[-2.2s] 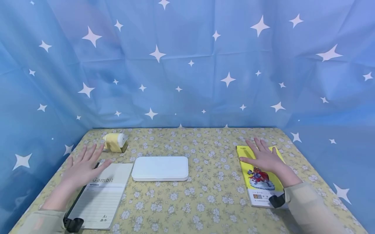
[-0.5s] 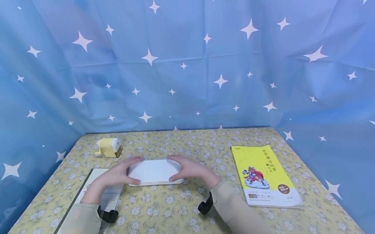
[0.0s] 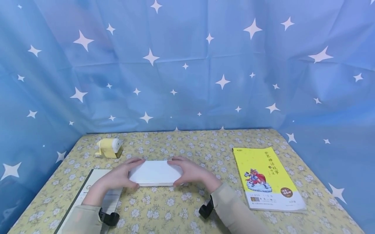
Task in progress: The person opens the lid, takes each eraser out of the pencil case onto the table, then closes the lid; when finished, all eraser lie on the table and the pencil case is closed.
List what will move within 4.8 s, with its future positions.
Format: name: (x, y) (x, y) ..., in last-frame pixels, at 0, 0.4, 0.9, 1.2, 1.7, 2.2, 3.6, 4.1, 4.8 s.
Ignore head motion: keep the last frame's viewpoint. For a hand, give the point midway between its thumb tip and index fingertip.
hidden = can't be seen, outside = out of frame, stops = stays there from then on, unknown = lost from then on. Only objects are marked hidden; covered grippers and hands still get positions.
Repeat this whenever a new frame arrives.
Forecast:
white plastic pencil case: (155, 173) (155, 169) (157, 167) (157, 167) (157, 167) (157, 166) (156, 164) (157, 159) (157, 158)
left hand: (147, 173) (146, 169) (146, 168) (147, 167) (149, 167) (149, 167) (138, 150) (141, 153) (142, 159)
right hand: (174, 173) (175, 169) (177, 167) (176, 167) (174, 167) (174, 167) (176, 147) (184, 140) (186, 145)

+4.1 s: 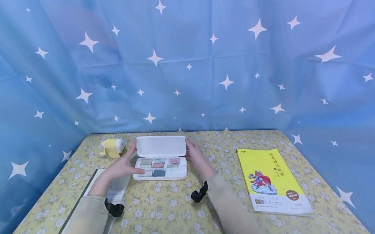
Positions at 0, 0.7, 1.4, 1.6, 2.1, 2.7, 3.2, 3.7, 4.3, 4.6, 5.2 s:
pale green eraser: (173, 166) (173, 166) (173, 166) (173, 166) (173, 166) (173, 166) (173, 166) (173, 166) (171, 166) (171, 166) (175, 158)
left hand: (144, 154) (145, 159) (147, 162) stops
right hand: (188, 141) (189, 146) (191, 144) (192, 144) (195, 140) (179, 153) (179, 159) (177, 163) (178, 165) (177, 165) (180, 158)

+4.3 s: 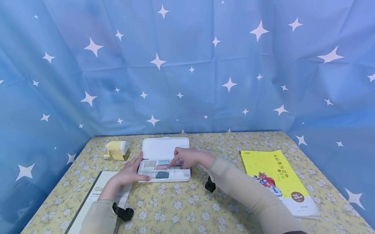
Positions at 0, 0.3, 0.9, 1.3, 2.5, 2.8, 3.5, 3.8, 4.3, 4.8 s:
pale green eraser: (175, 168) (175, 167) (178, 160) (191, 157) (203, 156) (204, 157) (204, 162) stops
right hand: (181, 167) (180, 166) (183, 160) (196, 156) (208, 157) (208, 159) (207, 163) (207, 163) (208, 163) (202, 156)

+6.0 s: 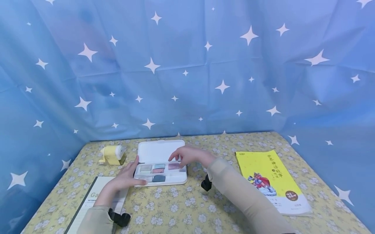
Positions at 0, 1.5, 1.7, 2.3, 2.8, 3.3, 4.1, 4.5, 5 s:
pink-purple eraser: (174, 166) (174, 165) (173, 165) (175, 164) (180, 163) (189, 161) (203, 157) (207, 156) (208, 159)
right hand: (178, 164) (178, 166) (178, 168) (178, 165) (182, 163) (192, 161) (206, 158) (211, 157) (212, 160)

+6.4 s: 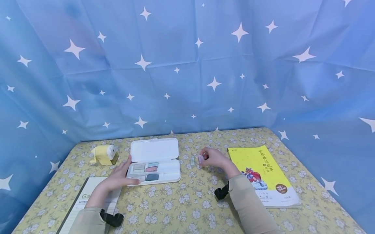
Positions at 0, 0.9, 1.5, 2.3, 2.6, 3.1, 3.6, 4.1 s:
right hand: (204, 162) (203, 157) (187, 152) (162, 160) (159, 162) (158, 165) stops

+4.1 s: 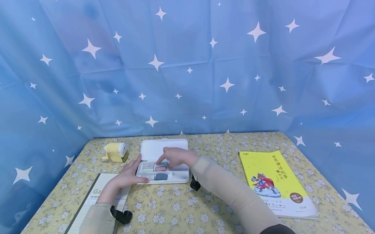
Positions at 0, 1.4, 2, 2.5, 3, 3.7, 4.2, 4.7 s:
light blue eraser: (162, 164) (165, 163) (179, 159) (195, 158) (212, 156) (218, 159) stops
right hand: (167, 167) (170, 164) (182, 159) (199, 159) (216, 158) (222, 161) stops

